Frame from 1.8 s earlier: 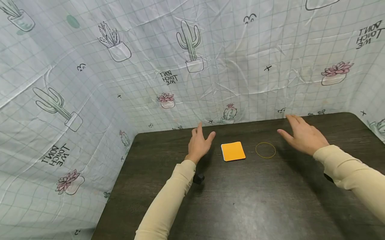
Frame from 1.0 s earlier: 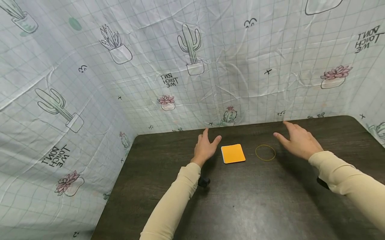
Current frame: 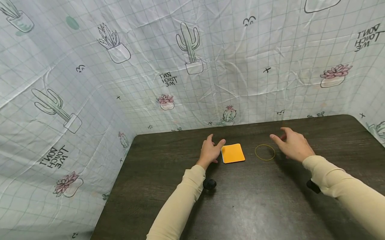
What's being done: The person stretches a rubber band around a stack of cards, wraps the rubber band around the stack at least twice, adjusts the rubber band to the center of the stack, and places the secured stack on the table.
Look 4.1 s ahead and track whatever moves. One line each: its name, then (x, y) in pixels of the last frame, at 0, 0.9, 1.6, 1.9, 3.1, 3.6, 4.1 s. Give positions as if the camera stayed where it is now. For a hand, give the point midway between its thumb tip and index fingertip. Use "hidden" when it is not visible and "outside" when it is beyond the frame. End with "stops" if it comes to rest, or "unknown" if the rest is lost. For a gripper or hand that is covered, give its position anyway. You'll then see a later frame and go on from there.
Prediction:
left hand: (224, 136) (230, 143) (231, 148) stops
right hand: (281, 131) (276, 139) (272, 145) (274, 147) (276, 149) (276, 146) (273, 142)

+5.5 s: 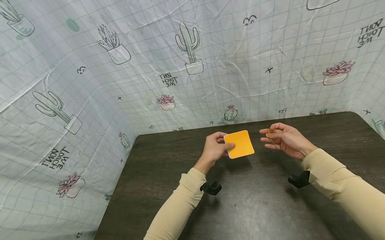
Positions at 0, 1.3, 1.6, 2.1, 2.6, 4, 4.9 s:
stack of orange square cards: (239, 144) (236, 139) (237, 139) (238, 138) (239, 140) (232, 133) (229, 132)
thin yellow rubber band: (271, 138) (267, 129) (268, 129) (262, 127) (253, 127) (233, 132) (233, 136)
left hand: (239, 141) (236, 134) (237, 135) (238, 135) (239, 135) (232, 130) (229, 129)
right hand: (273, 132) (261, 122) (261, 119) (256, 119) (249, 123) (240, 138) (241, 150)

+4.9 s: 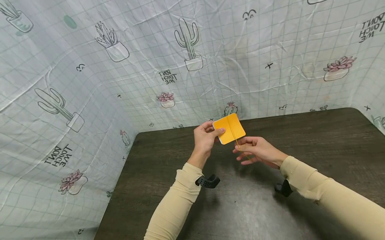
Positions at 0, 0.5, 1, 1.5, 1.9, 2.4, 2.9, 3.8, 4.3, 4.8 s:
stack of orange square cards: (229, 129) (228, 128) (228, 128) (228, 128) (229, 127) (229, 126) (229, 124) (221, 118) stops
left hand: (229, 126) (227, 125) (227, 125) (227, 124) (227, 124) (229, 123) (228, 122) (221, 118) stops
right hand: (241, 147) (242, 154) (240, 159) (234, 162) (229, 162) (229, 154) (235, 142) (245, 128) (248, 129) (252, 127)

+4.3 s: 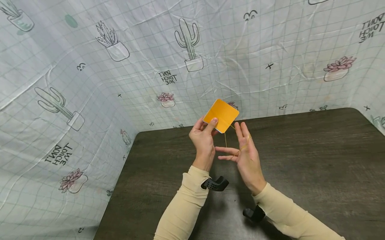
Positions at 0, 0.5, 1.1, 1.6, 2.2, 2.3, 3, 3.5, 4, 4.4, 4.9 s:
stack of orange square cards: (221, 116) (224, 117) (228, 128) (231, 136) (234, 142) (234, 144) (234, 147) (234, 148) (231, 140) (228, 132) (228, 135)
thin yellow rubber band: (230, 130) (231, 132) (232, 140) (233, 145) (237, 145) (238, 146) (238, 148) (239, 149) (234, 141) (229, 133) (226, 135)
left hand: (220, 115) (222, 116) (226, 123) (230, 130) (235, 137) (235, 139) (236, 145) (236, 145) (230, 136) (227, 128) (228, 130)
right hand: (249, 129) (253, 127) (251, 134) (250, 137) (245, 137) (244, 139) (240, 142) (238, 143) (245, 134) (249, 133) (251, 131)

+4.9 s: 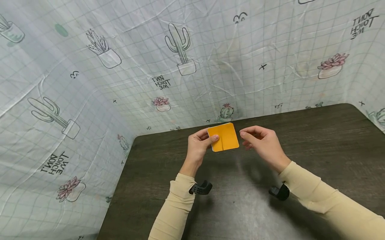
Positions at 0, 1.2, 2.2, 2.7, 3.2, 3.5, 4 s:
stack of orange square cards: (223, 137) (231, 139) (226, 138) (233, 141) stops
thin yellow rubber band: (221, 138) (229, 139) (226, 138) (233, 142) stops
left hand: (223, 133) (231, 134) (227, 134) (233, 136) stops
right hand: (246, 133) (234, 154) (239, 151) (241, 129) (237, 129) (237, 129) (234, 130)

